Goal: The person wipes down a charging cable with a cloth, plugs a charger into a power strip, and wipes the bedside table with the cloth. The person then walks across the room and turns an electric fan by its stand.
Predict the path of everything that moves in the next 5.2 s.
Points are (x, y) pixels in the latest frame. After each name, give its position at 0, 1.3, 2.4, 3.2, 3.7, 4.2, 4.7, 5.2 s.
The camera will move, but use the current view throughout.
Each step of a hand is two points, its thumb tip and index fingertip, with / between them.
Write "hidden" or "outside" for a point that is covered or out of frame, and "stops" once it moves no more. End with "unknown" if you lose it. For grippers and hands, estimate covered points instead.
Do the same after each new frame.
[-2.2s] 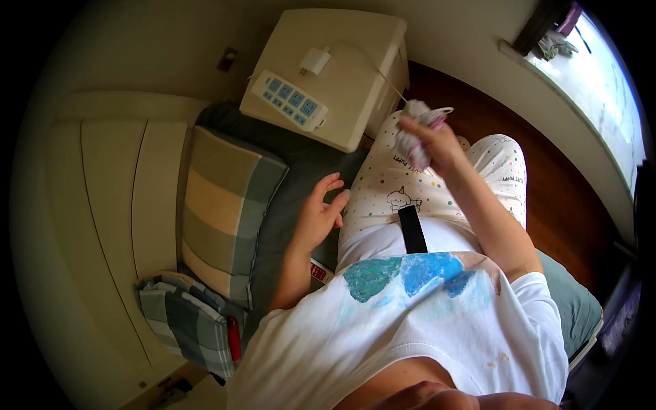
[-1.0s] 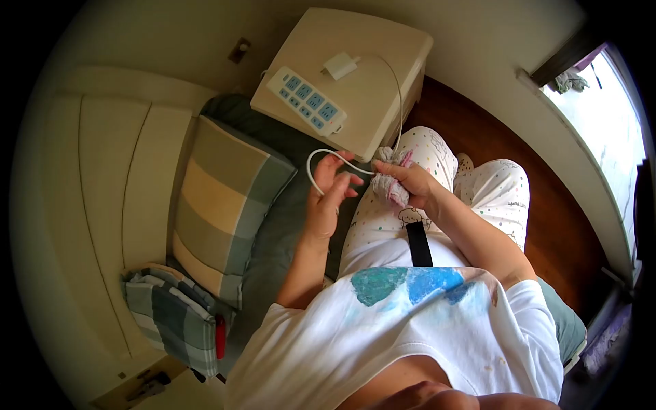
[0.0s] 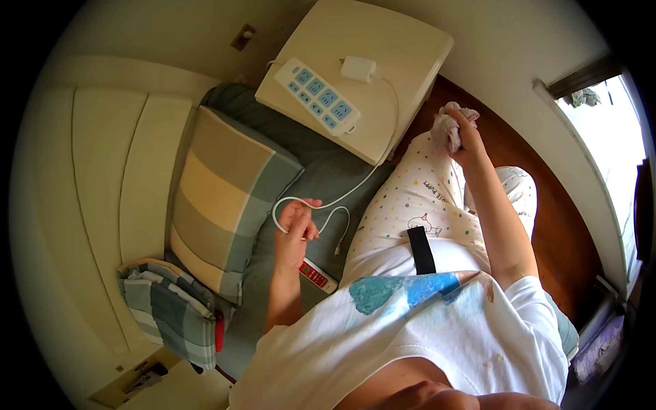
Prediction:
pink and white cloth: (449, 128) (496, 194) (485, 190) stops
white charger with cable: (358, 69) (366, 70) (372, 72) (273, 106) (270, 93) (277, 87) (280, 84) (286, 79)
left hand: (305, 213)/(309, 202) (355, 106)/(352, 102) (383, 90)/(384, 82) (251, 114)/(257, 111) (248, 92)/(255, 96) (252, 85)/(256, 89) (260, 74)/(260, 87) (272, 66)/(264, 78)
right hand: (451, 107)/(445, 108) (503, 170)/(495, 166) (497, 167)/(491, 163) stops

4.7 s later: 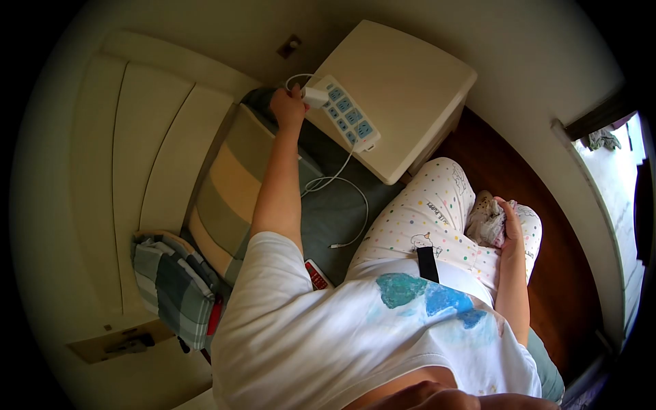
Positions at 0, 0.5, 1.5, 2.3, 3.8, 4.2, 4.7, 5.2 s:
pink and white cloth: (488, 220) (487, 220) (488, 221) (486, 221) (483, 215) (483, 218) (485, 211) (352, 147)
white charger with cable: (315, 97) (320, 93) (318, 95) (320, 94) (328, 94) (330, 92) (329, 92) (325, 93)
left hand: (298, 85)/(297, 96) (310, 80)/(302, 89) (309, 100)/(300, 90) (314, 101)/(305, 93) (321, 94)/(314, 88) (332, 99)/(319, 83) (331, 95)/(319, 88) (333, 98)/(320, 93)
right hand: (500, 199)/(494, 199) (500, 200)/(495, 199) (500, 199)/(494, 198) (494, 197)/(490, 196) (489, 192)/(484, 191) (490, 194)/(485, 194) (490, 181)/(487, 181) (350, 145)/(353, 118)

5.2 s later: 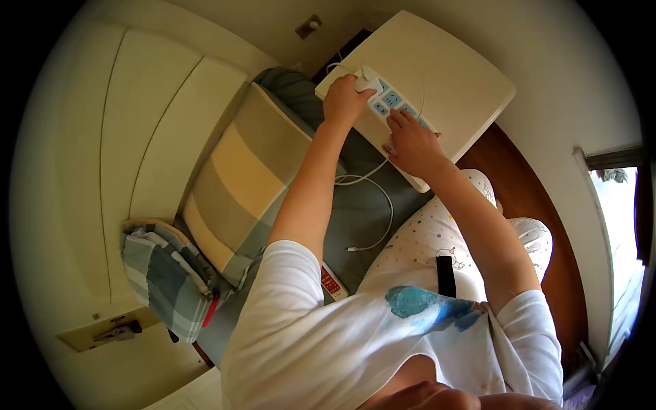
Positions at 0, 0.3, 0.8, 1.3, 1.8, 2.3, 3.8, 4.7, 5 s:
pink and white cloth: (390, 150) (388, 151) (386, 151) (387, 152) (386, 173) (489, 232) (506, 246) (502, 241) (501, 241)
white charger with cable: (365, 84) (368, 82) (371, 58) (373, 75) (378, 77) (380, 82) (412, 87) (370, 80) (370, 80)
left hand: (372, 91)/(356, 83) (374, 90)/(356, 84) (378, 67)/(356, 61) (375, 77)/(357, 69) (381, 86)/(364, 77) (365, 123)/(348, 111) (420, 73)/(431, 78) (450, 141)/(448, 108) (461, 162)/(471, 140)
right hand: (388, 146)/(395, 117) (385, 146)/(394, 117) (385, 146)/(394, 117) (386, 147)/(394, 117) (383, 168)/(380, 141) (482, 236)/(480, 217) (513, 229)/(509, 224) stops

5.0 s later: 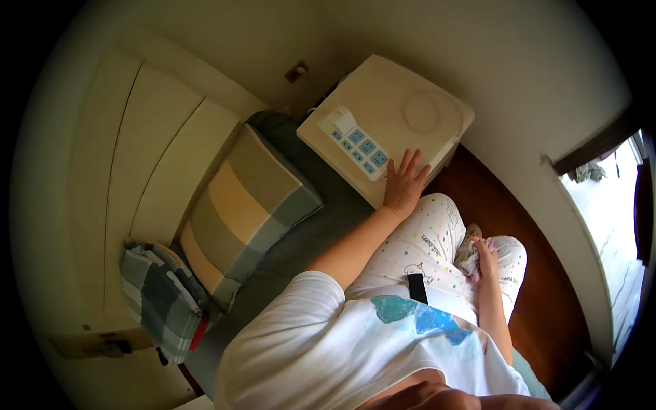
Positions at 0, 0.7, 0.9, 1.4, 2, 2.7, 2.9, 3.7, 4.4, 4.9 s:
pink and white cloth: (470, 257) (448, 167) (444, 157) (417, 137) (392, 128) (494, 230) (483, 229) (493, 252) (509, 246) (511, 252)
cream bedside table: (390, 127) (385, 128) (380, 124) (359, 108) (344, 103) stops
left hand: (421, 186)/(428, 165) (425, 171)/(433, 153) (421, 165)/(428, 146) (390, 143)/(396, 122) (364, 130)/(371, 110) (363, 132)/(372, 114) (362, 147)/(365, 128) (437, 251)/(446, 235) (511, 220)/(521, 212) (580, 183)/(586, 180)
right hand: (479, 240)/(474, 238) (444, 148)/(443, 141) (436, 138)/(434, 133) (407, 118)/(408, 113) (380, 112)/(388, 100) (508, 212)/(498, 214) (496, 209)/(487, 214) (513, 235)/(506, 235) (520, 234)/(519, 235) (524, 239)/(514, 240)

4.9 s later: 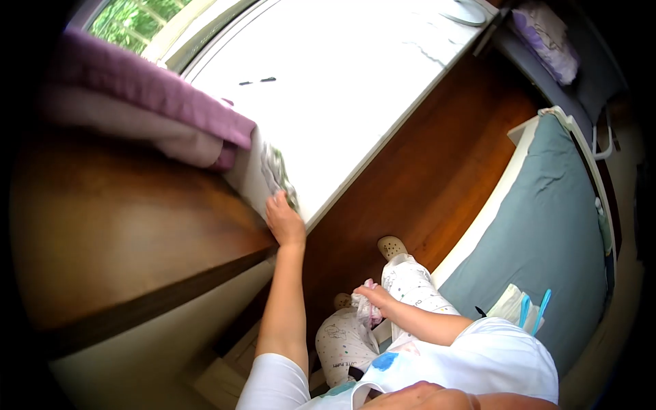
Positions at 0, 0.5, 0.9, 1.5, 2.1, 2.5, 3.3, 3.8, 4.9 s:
pink and white cloth: (367, 305) (406, 304) (446, 301) (520, 283) (532, 263) (553, 207) (596, 109) (582, 48) (573, 27)
green and white cloth: (279, 178) (385, 326) (374, 346) (489, 234) (451, 96) (423, 30) (534, 13) (576, 35) (566, 21)
left hand: (288, 205)/(283, 193) (354, 345)/(349, 342) (375, 352)/(361, 349) (492, 238)/(465, 232) (463, 74)/(439, 76) (430, 25)/(411, 24) (536, 11)/(531, 11) (576, 32)/(576, 32) outside
right hand: (356, 289)/(356, 294) (358, 303)/(356, 312) (453, 267)/(439, 279) (536, 264)/(523, 269) (549, 247)/(540, 250) (563, 191)/(556, 195) (602, 108)/(596, 107) (579, 38)/(573, 36) (570, 19)/(564, 15)

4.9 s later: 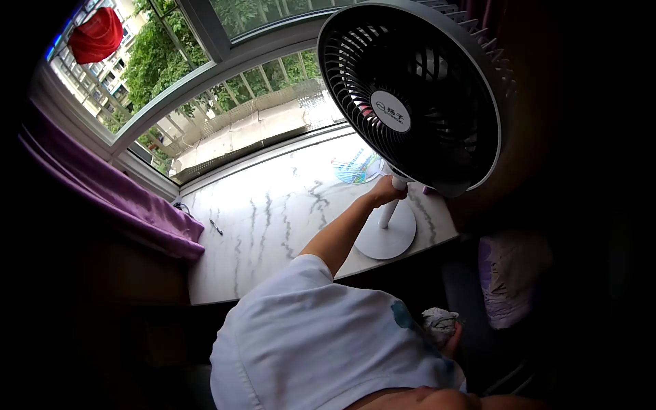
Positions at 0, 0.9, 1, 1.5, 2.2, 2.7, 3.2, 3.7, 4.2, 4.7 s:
pink and white cloth: (439, 331) (441, 339) (439, 342) (434, 343) (426, 344) (448, 358) (446, 373) (443, 386) (473, 380) (473, 403)
green and white cloth: (439, 320) (442, 330) (442, 334) (439, 334) (431, 336) (452, 352) (451, 370) (449, 385) (478, 377) (476, 405)
white electric stand fan: (404, 166) (405, 162) (408, 169) (412, 148) (421, 146) (398, 134) (578, 276) hidden hidden hidden
left hand: (405, 196)/(405, 189) (405, 176)/(398, 167) (408, 173)/(401, 163) (423, 178)/(416, 171) (430, 178)/(426, 170) (427, 179)/(415, 173) (563, 326)/(553, 348) unknown
right hand: (458, 317)/(445, 313) (461, 332)/(450, 327) (458, 335)/(448, 330) (456, 342)/(446, 335) (441, 352)/(441, 344) (463, 367)/(461, 361) (457, 386)/(455, 381) (452, 396)/(451, 391) (478, 390)/(478, 382) outside/(475, 409)

